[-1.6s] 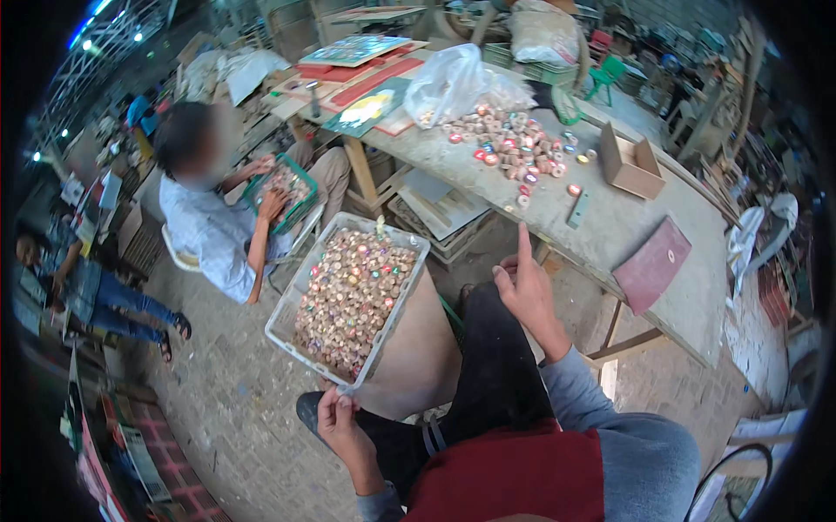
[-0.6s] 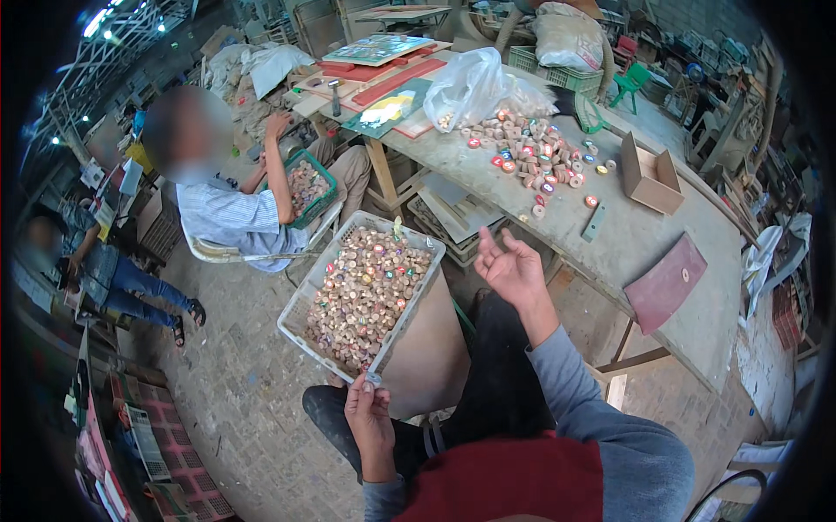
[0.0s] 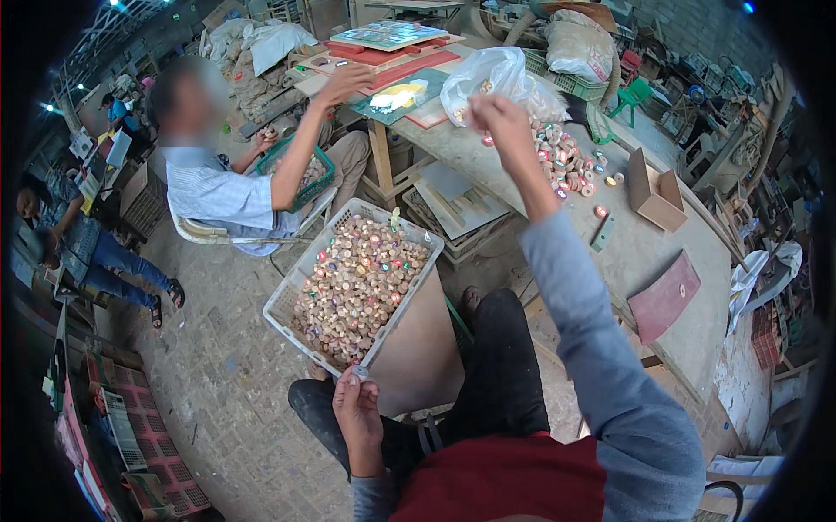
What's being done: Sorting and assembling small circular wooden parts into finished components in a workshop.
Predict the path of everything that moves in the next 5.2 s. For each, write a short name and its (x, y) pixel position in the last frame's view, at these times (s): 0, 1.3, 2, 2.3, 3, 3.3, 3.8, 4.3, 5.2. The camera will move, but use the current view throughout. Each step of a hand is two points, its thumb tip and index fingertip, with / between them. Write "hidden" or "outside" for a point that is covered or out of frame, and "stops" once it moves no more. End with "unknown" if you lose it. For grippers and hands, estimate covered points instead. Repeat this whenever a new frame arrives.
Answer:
thick wooden disc with red face: (359, 373) (372, 370) (408, 375) (412, 375) (457, 376) (425, 385) (420, 388) (419, 389) (409, 387)
thin wooden washer disc: (683, 290) hidden (678, 288) (679, 290) (510, 335) (450, 367) (433, 378) (428, 379) (410, 378)
wooden peg with round head: hidden (674, 269) hidden hidden hidden (494, 374) (480, 382) (479, 366) (476, 343)
left hand: (353, 379)/(355, 366) (357, 377)/(370, 367) (395, 381)/(405, 365) (402, 383)/(403, 358) (448, 392)/(437, 359) (419, 403)/(402, 373) (422, 405)/(403, 381) (425, 405)/(405, 379) (390, 399)/(391, 362)
right hand: (476, 109)/(466, 107) (679, 275)/(674, 253) (680, 291)/(682, 287) (679, 290)/(680, 294) (531, 339)/(501, 333) (455, 387)/(453, 362) (444, 397)/(436, 371) (441, 399)/(432, 374) (482, 337)/(464, 328)

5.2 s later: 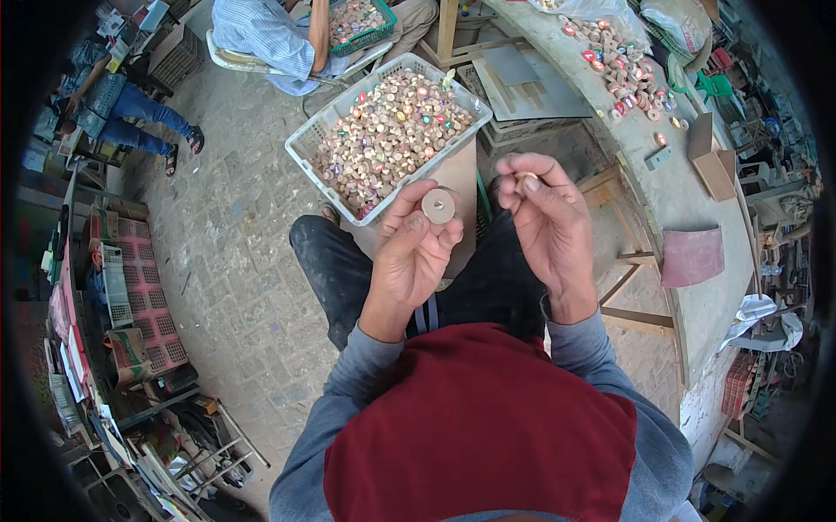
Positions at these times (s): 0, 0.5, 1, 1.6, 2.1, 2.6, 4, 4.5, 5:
thick wooden disc with red face: (438, 209) (441, 211) (436, 213) (447, 225) (450, 227) (444, 225) (447, 208) stops
thin wooden washer disc: (439, 205) (444, 207) (439, 209) (449, 223) (453, 225) (449, 224) (446, 203) stops
wooden peg with round head: (526, 180) (501, 197) (501, 199) (478, 220) (470, 224) (464, 224) (447, 192) stops
left hand: (413, 215)/(426, 177) (418, 216)/(432, 184) (415, 216)/(425, 192) (431, 232)/(438, 202) (437, 239)/(442, 208) (437, 243)/(435, 210) (424, 205)/(437, 193) (428, 206)/(446, 194) (429, 206)/(445, 199)
right hand: (535, 175)/(518, 160) (517, 193)/(509, 177) (509, 206)/(500, 181) (477, 236)/(478, 201) (476, 239)/(471, 208) (473, 239)/(466, 211) (499, 199)/(505, 197) (492, 201)/(496, 197) (483, 206)/(488, 197)

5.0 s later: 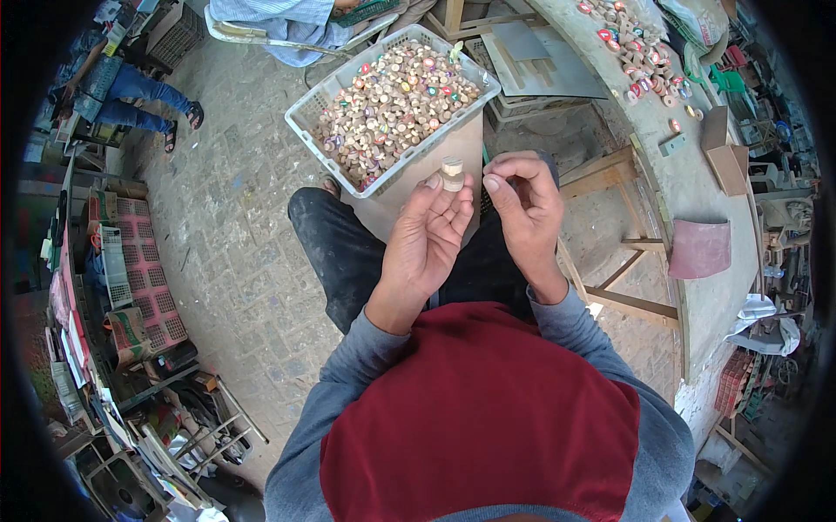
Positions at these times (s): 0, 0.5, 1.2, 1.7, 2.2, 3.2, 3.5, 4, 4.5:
wooden peg with round head: (452, 167) (460, 172) (469, 181) (467, 181) (464, 179) (459, 169) (457, 172) stops
left hand: (432, 178)/(450, 172) (440, 189)/(442, 169) (465, 200)/(450, 180) (458, 198)/(447, 179) (458, 198)/(449, 182) (433, 181)/(455, 179) stops
right hand: (491, 180)/(495, 171) (471, 205)/(484, 158) (462, 194)/(470, 163) (461, 194)/(466, 163) (462, 195)/(463, 164) (457, 192)/(501, 137) (455, 198)/(491, 142) (453, 198)/(467, 139) (452, 196)/(453, 144)

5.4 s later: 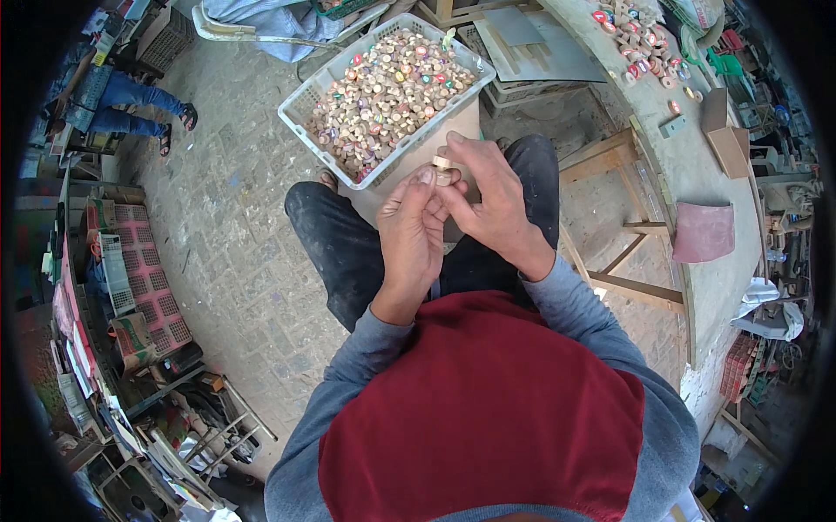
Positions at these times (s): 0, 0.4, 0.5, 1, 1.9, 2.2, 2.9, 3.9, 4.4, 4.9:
thick wooden disc with red face: (444, 179) (447, 179) (448, 180) (453, 188) (463, 190) (465, 188) (451, 180) (455, 191) (462, 195) (462, 194)
thin wooden washer disc: (443, 174) (447, 174) (448, 176) (455, 183) (463, 185) (463, 182) (445, 180) (449, 191) (457, 195) (457, 195)
wooden peg with round head: (441, 163) (446, 163) (447, 166) (458, 170) (464, 173) (462, 170) (433, 182) (437, 194) (446, 199) (447, 199)
left hand: (423, 173)/(439, 161) (425, 175)/(441, 163) (426, 175)/(442, 164) (455, 199)/(442, 172) (450, 200)/(455, 179) (452, 201)/(446, 170) (438, 200)/(422, 146) (453, 208)/(432, 174) (453, 215)/(437, 183) (456, 212)/(448, 178)
right hand: (443, 185)/(446, 137) (447, 185)/(444, 147) (447, 186)/(447, 152) (449, 198)/(466, 159) (465, 201)/(477, 180) (469, 198)/(478, 178) (470, 181)/(440, 175) (472, 183)/(454, 176) (470, 196)/(460, 178) (473, 195)/(462, 177)

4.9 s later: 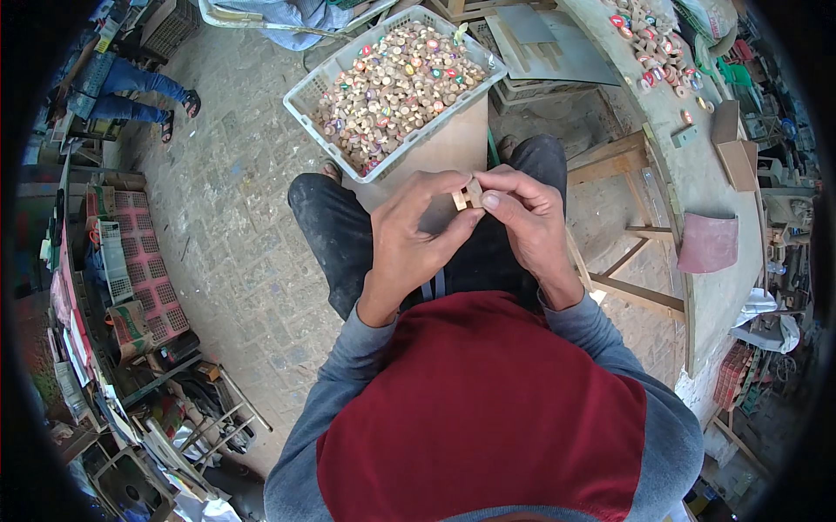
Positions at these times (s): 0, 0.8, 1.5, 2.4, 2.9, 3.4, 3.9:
thick wooden disc with red face: (475, 194) (460, 180) hidden hidden hidden hidden hidden
thin wooden washer disc: (470, 196) (455, 180) hidden hidden hidden hidden hidden
wooden peg with round head: (460, 200) (443, 180) hidden hidden hidden hidden hidden
wooden disc with center hole: (644, 85) (644, 85) (644, 85) (644, 90) (618, 104) (469, 188) (351, 190)
left hand: (468, 213)/(462, 178) (455, 202)/(437, 155) (345, 133)/(324, 122) (425, 217)/(424, 210) (442, 197)/(446, 190) (455, 192)/(460, 173) (360, 190)/(359, 182)
right hand: (486, 197)/(475, 177) (477, 171)/(461, 164) (546, 162)/(538, 169) (647, 100)/(649, 85) (615, 120)/(622, 100) (488, 198)/(492, 176) (600, 31)/(603, 42)

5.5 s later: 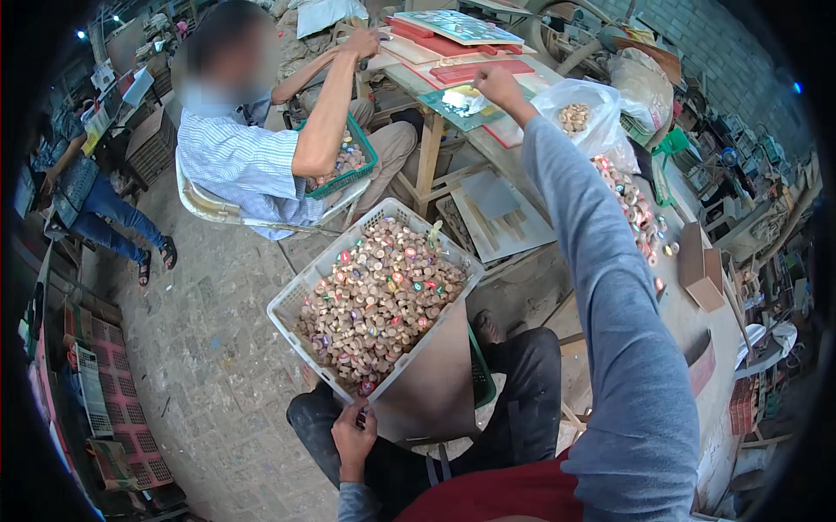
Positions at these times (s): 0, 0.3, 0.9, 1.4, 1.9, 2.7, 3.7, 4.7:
wooden disc with center hole: (362, 416) (360, 417) (362, 413) (377, 426) (412, 454) (467, 473) (459, 473) (468, 478)
wooden peg with round head: hidden hidden hidden (481, 101) (487, 453) (506, 493) (488, 493) (498, 492)
left hand: (369, 412)/(365, 403) (369, 414)/(364, 403) (370, 411)/(365, 400) (364, 411)/(357, 399) (398, 487)/(400, 443) (454, 502)/(462, 472) (450, 498)/(447, 474) (462, 504)/(458, 479)
right hand: (474, 83)/(474, 82) (460, 80)/(460, 78) (458, 88)/(457, 85) (490, 97)/(480, 94) (497, 458)/(494, 439) (509, 496)/(517, 491) (496, 492)/(500, 497) (504, 492)/(500, 487)

